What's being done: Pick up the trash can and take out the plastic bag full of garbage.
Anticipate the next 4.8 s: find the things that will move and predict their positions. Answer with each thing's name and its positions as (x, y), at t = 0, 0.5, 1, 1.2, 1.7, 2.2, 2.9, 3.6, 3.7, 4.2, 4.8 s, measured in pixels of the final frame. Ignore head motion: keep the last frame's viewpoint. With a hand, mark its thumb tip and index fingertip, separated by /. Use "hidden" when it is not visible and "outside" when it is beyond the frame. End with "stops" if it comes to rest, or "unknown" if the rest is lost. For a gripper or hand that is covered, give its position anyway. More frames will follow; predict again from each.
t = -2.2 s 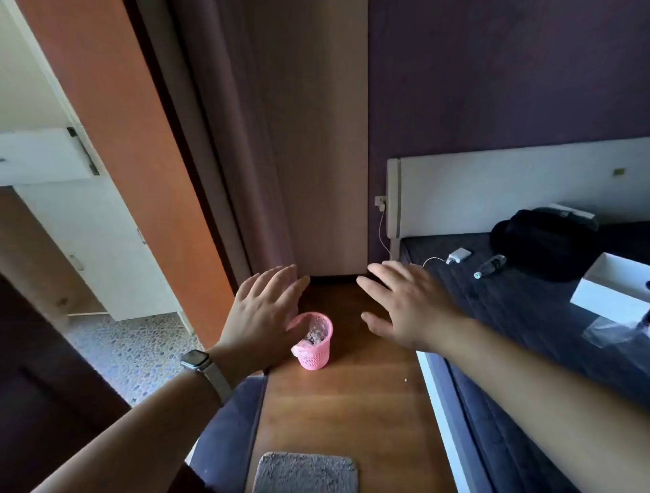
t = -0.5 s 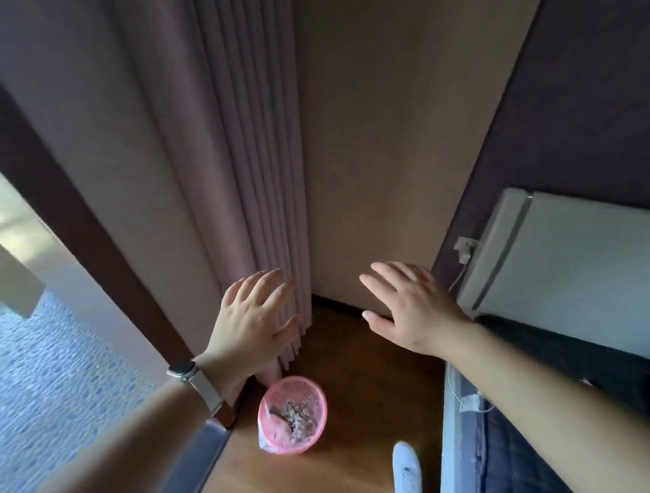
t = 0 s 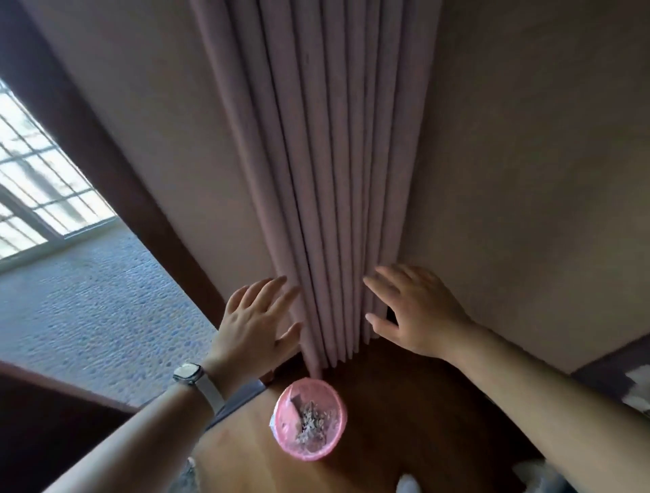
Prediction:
left hand: (298, 325)/(294, 292) (281, 350)/(266, 324) (273, 401)/(265, 383) (278, 412)/(271, 395) (286, 437)/(278, 428) (282, 432)/(277, 428) (275, 435)/(274, 447) (295, 426)/(290, 433) (293, 425)/(286, 430) (276, 425)/(270, 427) (287, 417)/(288, 419)
right hand: (370, 316)/(371, 281) (339, 327)/(329, 300) (326, 374)/(326, 352) (323, 389)/(325, 372) (334, 417)/(334, 403) (338, 414)/(341, 397) (336, 408)/(341, 414) (333, 409)/(338, 410) (331, 406)/(338, 407) (335, 407)/(336, 415) (329, 402)/(334, 407)

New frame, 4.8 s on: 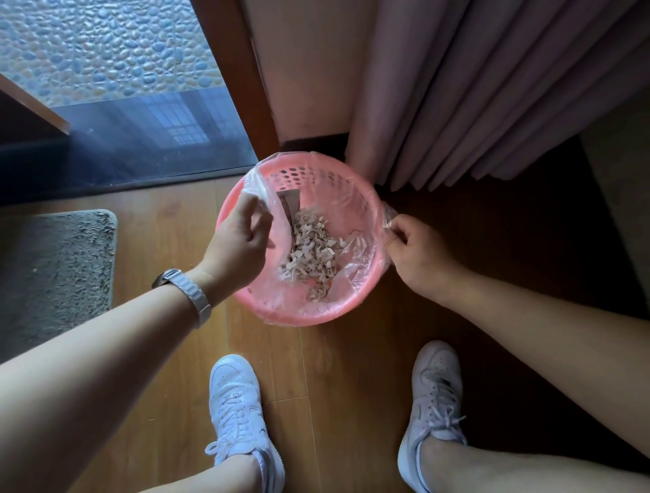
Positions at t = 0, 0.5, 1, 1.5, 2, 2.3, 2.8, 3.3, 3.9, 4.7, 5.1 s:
pink plastic trash basket: (303, 239) (301, 234) (296, 242) (302, 233) (321, 238) stops
translucent plastic garbage bag: (313, 245) (306, 241) (307, 251) (310, 242) (324, 236) (328, 231) (338, 225) (336, 215) (343, 207) hidden hidden
left hand: (270, 211)/(270, 214) (260, 251)/(246, 214) (262, 299)/(255, 299) (258, 279)/(260, 282) (279, 211)/(263, 207) (303, 202)/(289, 197) (286, 153)/(280, 169) (283, 119)/(265, 148) (296, 128)/(285, 149) unknown
right hand: (383, 229)/(389, 245) (374, 266)/(375, 266) (369, 281)/(380, 276) (376, 257)/(381, 257) (395, 222)/(395, 223) (379, 217)/(384, 228) (383, 205)/(381, 204) (389, 162)/(391, 173) (385, 154)/(393, 162) unknown

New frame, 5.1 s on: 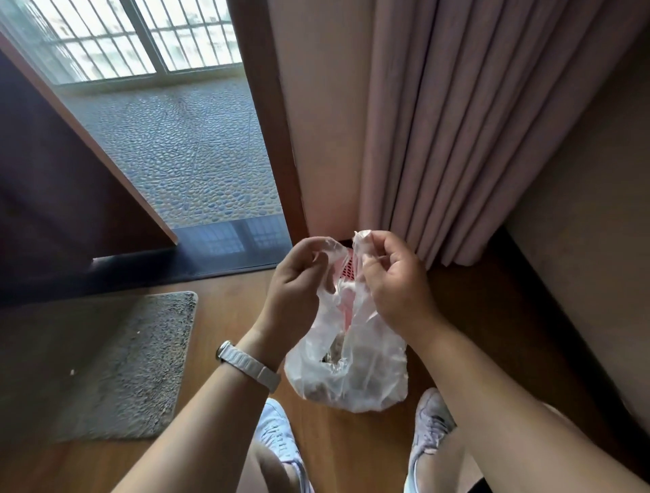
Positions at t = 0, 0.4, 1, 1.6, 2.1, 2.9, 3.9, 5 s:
translucent plastic garbage bag: (347, 341) (353, 334) (364, 319) (376, 313) (370, 316) (367, 314) (363, 304) (361, 295)
left hand: (326, 259)/(338, 251) (354, 266)/(342, 239) (354, 256)/(353, 259) (380, 274)/(369, 259) (372, 276)/(370, 248) (368, 270)/(361, 265) (361, 260)/(354, 253) (347, 246)/(348, 253)
right hand: (365, 242)/(356, 243) (349, 274)/(334, 257) (358, 251)/(354, 258) (381, 237)/(376, 242) (386, 240)/(390, 236) (361, 286)/(366, 279) (360, 275)/(369, 268) (373, 255)/(374, 260)

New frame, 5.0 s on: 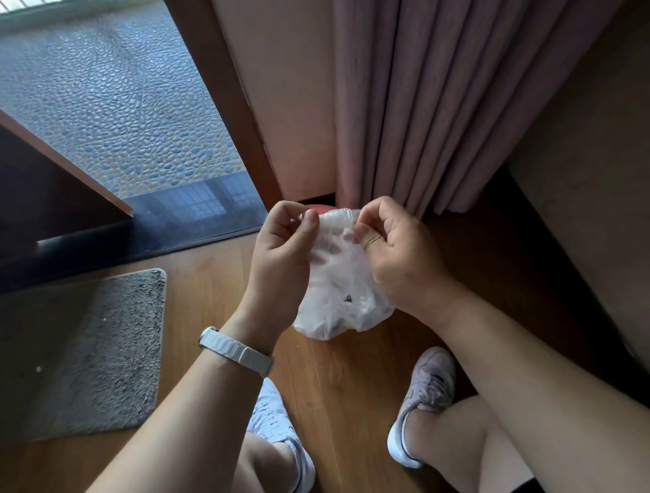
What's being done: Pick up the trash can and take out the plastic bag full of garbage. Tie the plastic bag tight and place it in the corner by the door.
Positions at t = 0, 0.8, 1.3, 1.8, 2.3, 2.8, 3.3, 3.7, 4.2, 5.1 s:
translucent plastic garbage bag: (340, 280) (337, 279) (347, 249) (339, 274) (336, 233) (316, 251) (288, 110) outside hidden hidden
left hand: (315, 213)/(317, 224) (315, 209)/(299, 229) (321, 210)/(306, 231) (310, 207)/(302, 225) (234, 212)/(228, 225) (273, 168)/(265, 178) (287, 43)/(277, 33) unknown
right hand: (353, 223)/(355, 230) (334, 247)/(324, 243) (335, 236)/(338, 228) (345, 231)/(345, 233) (441, 191)/(436, 193) (362, 157)/(361, 173) (270, 14)/(269, 24) outside unknown

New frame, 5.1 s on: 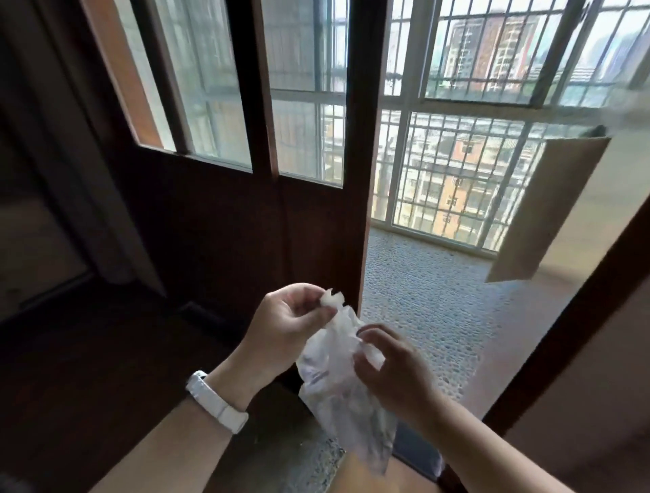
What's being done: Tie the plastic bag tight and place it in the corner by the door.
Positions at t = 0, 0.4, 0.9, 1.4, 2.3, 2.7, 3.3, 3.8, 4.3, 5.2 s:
translucent plastic garbage bag: (343, 388) (252, 359) (237, 261) (198, 244) (28, 227) outside outside outside outside outside
left hand: (338, 308)/(336, 302) (270, 279)/(267, 280) (235, 215)/(233, 216) (186, 197)/(187, 195) (6, 181)/(3, 177) outside outside outside outside outside
right hand: (353, 354)/(352, 343) (263, 341)/(261, 300) (232, 257)/(225, 236) (191, 236)/(181, 220) (27, 219)/(21, 210) outside outside outside outside outside

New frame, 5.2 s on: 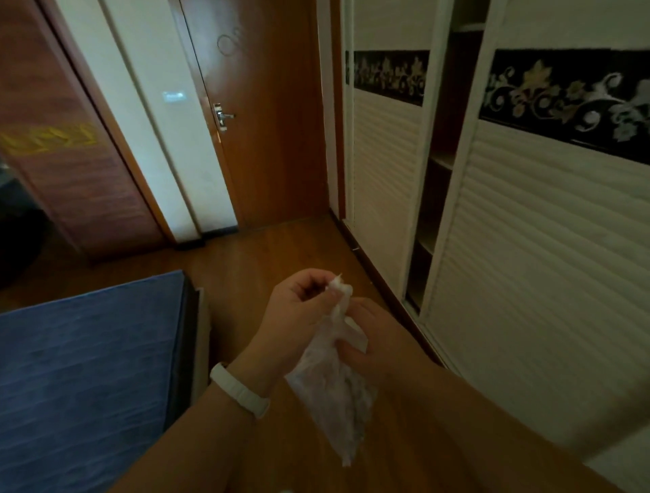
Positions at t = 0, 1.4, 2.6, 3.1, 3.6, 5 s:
translucent plastic garbage bag: (333, 381) (246, 165) (197, 144) (198, 135) (201, 133) (205, 198)
left hand: (338, 286)/(345, 283) (245, 141)/(247, 136) (195, 125)/(196, 123) (195, 119)/(196, 115) (197, 119)/(198, 116) (204, 191)/(205, 191)
right hand: (326, 334)/(326, 308) (242, 156)/(242, 155) (197, 138)/(197, 136) (198, 133)/(197, 132) (200, 132)/(200, 131) (208, 200)/(207, 199)

